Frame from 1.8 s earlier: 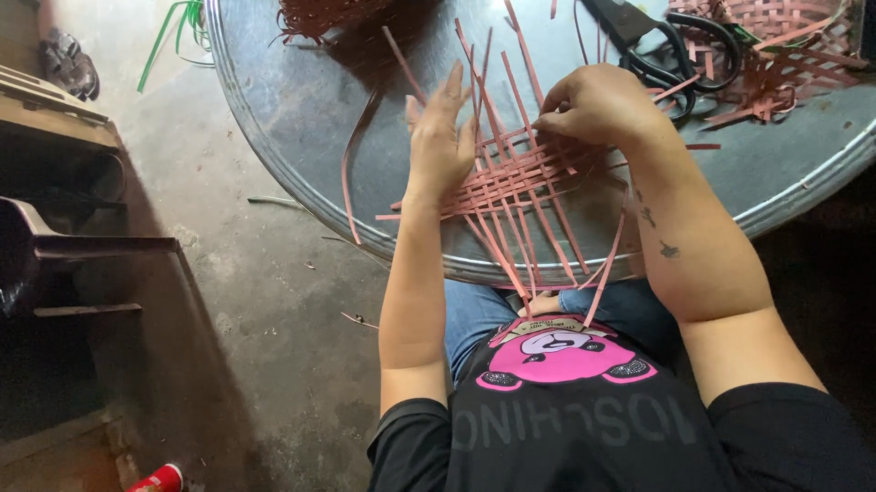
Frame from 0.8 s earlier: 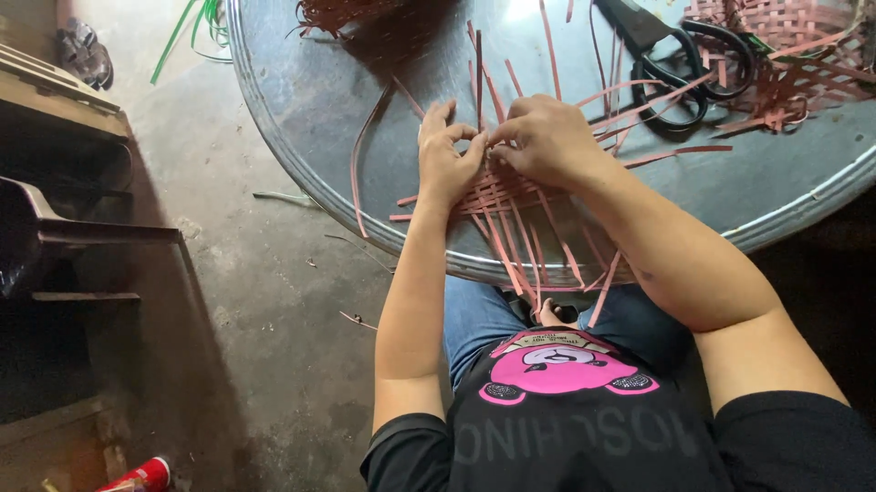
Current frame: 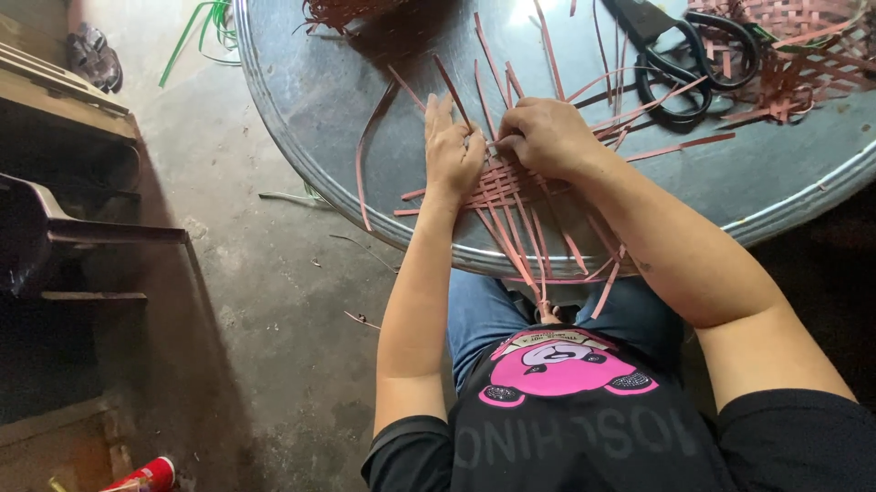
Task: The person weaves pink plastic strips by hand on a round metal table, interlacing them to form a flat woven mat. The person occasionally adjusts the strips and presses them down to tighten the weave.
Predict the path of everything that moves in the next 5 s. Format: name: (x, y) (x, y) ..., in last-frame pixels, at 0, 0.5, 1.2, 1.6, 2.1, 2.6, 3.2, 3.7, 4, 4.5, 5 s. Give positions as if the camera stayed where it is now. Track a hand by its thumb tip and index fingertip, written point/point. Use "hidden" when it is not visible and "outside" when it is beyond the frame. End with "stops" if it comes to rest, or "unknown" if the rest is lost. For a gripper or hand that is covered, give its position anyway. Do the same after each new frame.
left hand: (478, 140)/(479, 144) (471, 144)/(478, 146) (463, 129)/(473, 94) (481, 194)/(471, 178) (506, 204)/(472, 173) (504, 204)/(473, 172) (508, 206)/(467, 173) (510, 209)/(470, 168) (508, 208)/(471, 168) (510, 209)/(460, 158) (508, 208)/(465, 156)

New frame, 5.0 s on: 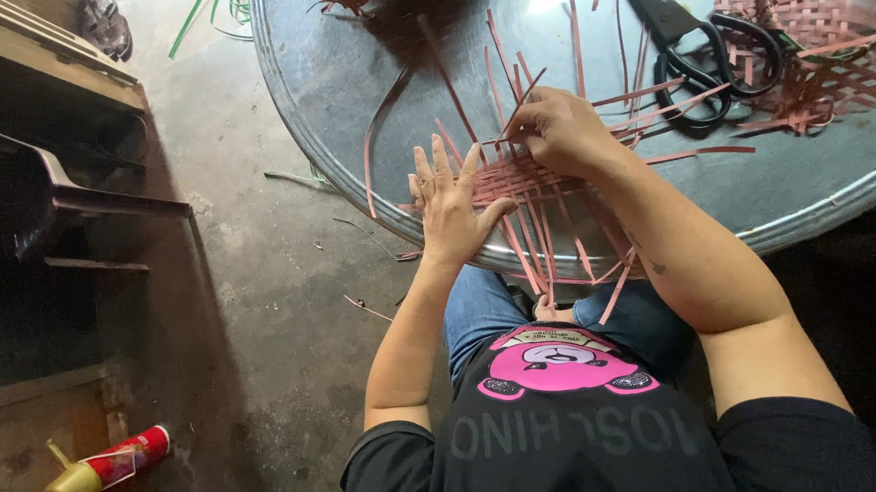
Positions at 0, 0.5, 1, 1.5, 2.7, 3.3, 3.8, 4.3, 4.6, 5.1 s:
pink plastic weaving strip: (498, 141) (496, 141) (496, 142) (496, 145) (521, 130) (507, 131) (500, 134) (503, 135) (497, 147) (499, 146)
left hand: (516, 201)/(476, 147) (515, 200)/(473, 149) (516, 203)/(478, 148) (520, 200)/(472, 140) (524, 204)/(471, 140) (524, 204)/(473, 139) (522, 202)/(458, 136) (522, 199)/(475, 138) (526, 202)/(459, 134) (529, 208)/(473, 133)
right hand: (522, 135)/(510, 138) (527, 140)/(508, 139) (517, 138)/(509, 139) (516, 137)/(509, 141) (541, 104)/(535, 99) (522, 122)/(516, 124) (510, 129)/(508, 125) (518, 127)/(512, 125) (514, 133)/(507, 138) (514, 135)/(508, 134)

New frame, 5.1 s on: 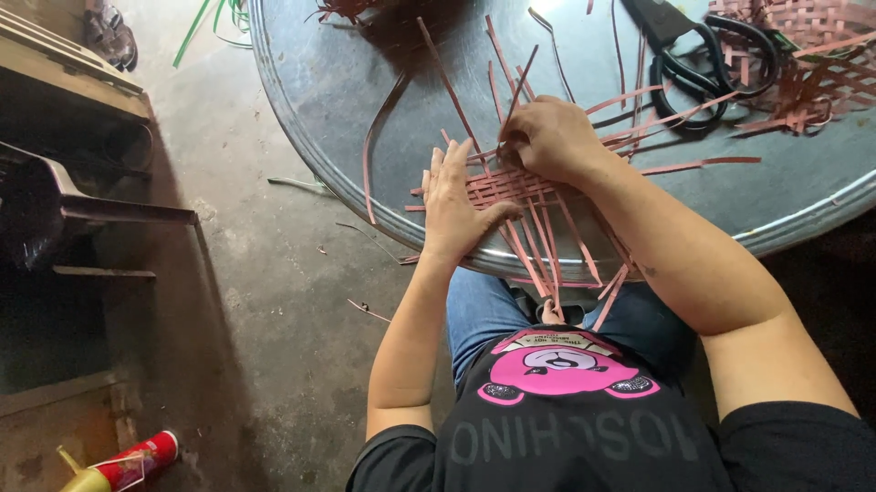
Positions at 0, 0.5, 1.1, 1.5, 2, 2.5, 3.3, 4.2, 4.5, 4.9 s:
pink plastic weaving strip: (494, 152) (497, 159) hidden hidden hidden (475, 164) (475, 163) hidden hidden (532, 142)
left hand: (525, 214)/(468, 139) (521, 210)/(478, 162) (515, 209)/(463, 145) (447, 153)/(438, 142) (464, 135)/(454, 132) (455, 131)/(436, 146) (452, 146)/(450, 148) (461, 155)/(458, 149) (447, 174)/(448, 147) (485, 231)/(466, 170)
right hand: (509, 140)/(503, 140) (509, 152)/(512, 144) (484, 164)/(476, 164) (481, 169)/(480, 165) (491, 159)/(486, 161) (477, 164)/(487, 157) (479, 163)/(486, 159) (483, 161)/(483, 163) (486, 157)/(479, 154) (528, 113)/(527, 113)

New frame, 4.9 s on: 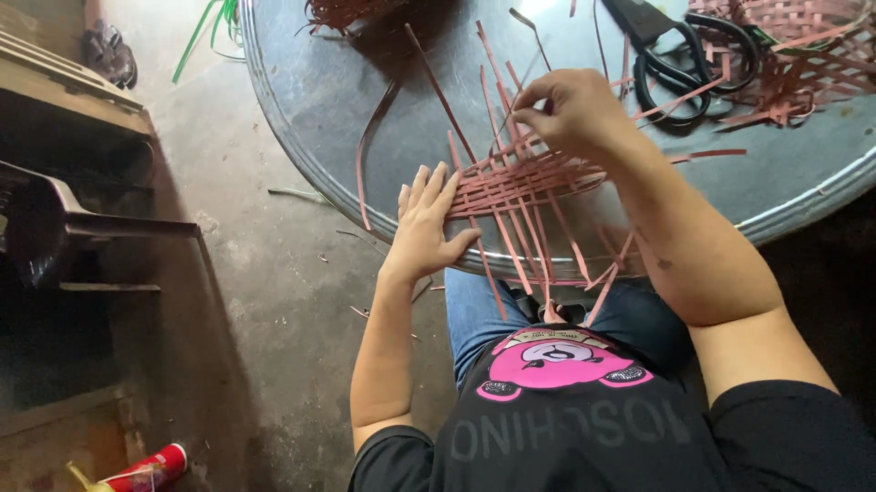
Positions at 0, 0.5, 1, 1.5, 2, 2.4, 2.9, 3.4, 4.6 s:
pink plastic weaving strip: (520, 142) (531, 135) (529, 138) (527, 143) (530, 141) (532, 137) (535, 136) (534, 136) (537, 129)
left hand: (478, 231)/(458, 172) (489, 244)/(457, 171) (490, 243)/(461, 170) (491, 242)/(463, 168) (507, 232)/(471, 159) (492, 209)/(462, 160) (498, 211)/(472, 160) (500, 210)/(478, 159) (500, 206)/(464, 158)
right hand: (515, 114)/(514, 114) (560, 112)/(550, 113) (570, 124)/(548, 135) (561, 129)/(545, 136) (560, 131)/(546, 135) (563, 123)/(553, 126) (559, 122)/(556, 123) (556, 125)/(556, 125) (545, 104)/(559, 107)

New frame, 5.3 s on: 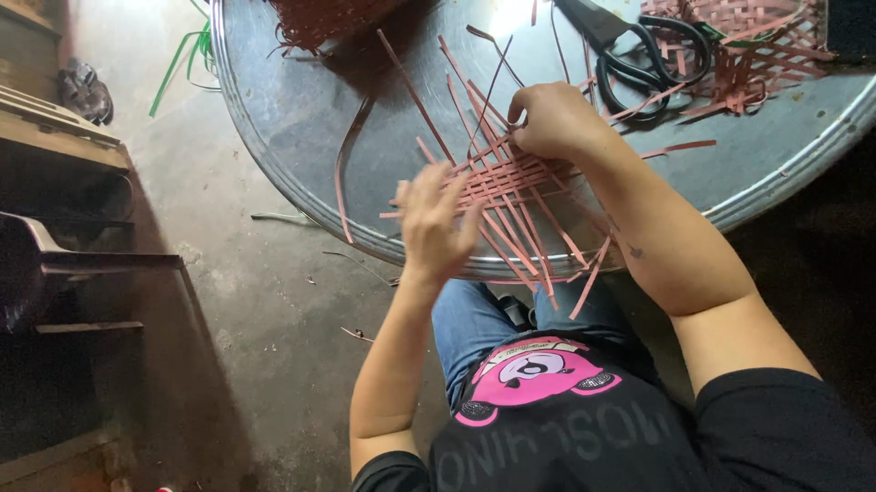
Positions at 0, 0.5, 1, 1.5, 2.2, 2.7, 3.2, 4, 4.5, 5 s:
pink woven strip mat: (501, 180) (494, 173) (504, 173) (511, 166) (508, 168) (515, 165) (513, 159) (493, 161) stops
pink plastic weaving strip: (504, 139) (506, 132) (519, 121) (537, 97) (537, 97) (537, 97) hidden hidden hidden hidden
thin loose plastic strip: hidden hidden hidden hidden hidden hidden hidden (537, 78) (591, 42) (601, 31)
left hand: (483, 199)/(470, 174) (531, 212)/(519, 169) (527, 209)/(519, 171) (515, 191)/(519, 168) (511, 189)/(517, 166) (510, 188)/(520, 172) (515, 192)/(516, 167) (493, 191)/(496, 170) (493, 187)/(494, 169) (483, 178)/(481, 159)
right hand: (515, 132)/(512, 122) (522, 112)/(527, 116) (521, 90)/(532, 78) (560, 193)/(552, 184) (546, 175)/(548, 168) (568, 197)/(574, 169) (661, 126)/(651, 94) (542, 52)/(552, 15) outside unknown

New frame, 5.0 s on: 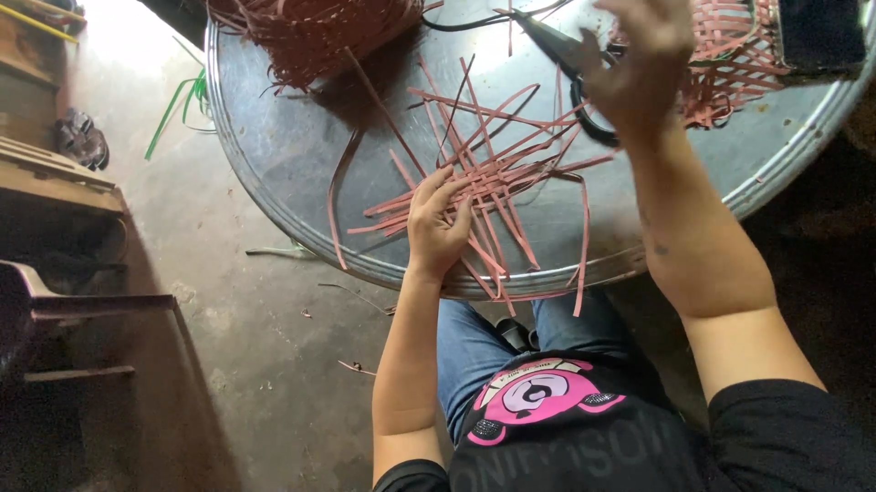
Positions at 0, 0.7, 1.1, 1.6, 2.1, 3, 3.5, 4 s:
pink woven strip mat: (475, 184) (454, 195) (457, 191) (470, 182) (470, 182) (449, 193) (448, 192) (456, 188)
thin loose plastic strip: (572, 57) (585, 43) stops
left hand: (470, 199)/(467, 181) (419, 211)/(420, 200) (463, 216)/(455, 201) (469, 211)/(475, 190) (467, 205)/(473, 192) (410, 212)/(406, 203) (440, 215)/(434, 203) (451, 204)/(436, 180)

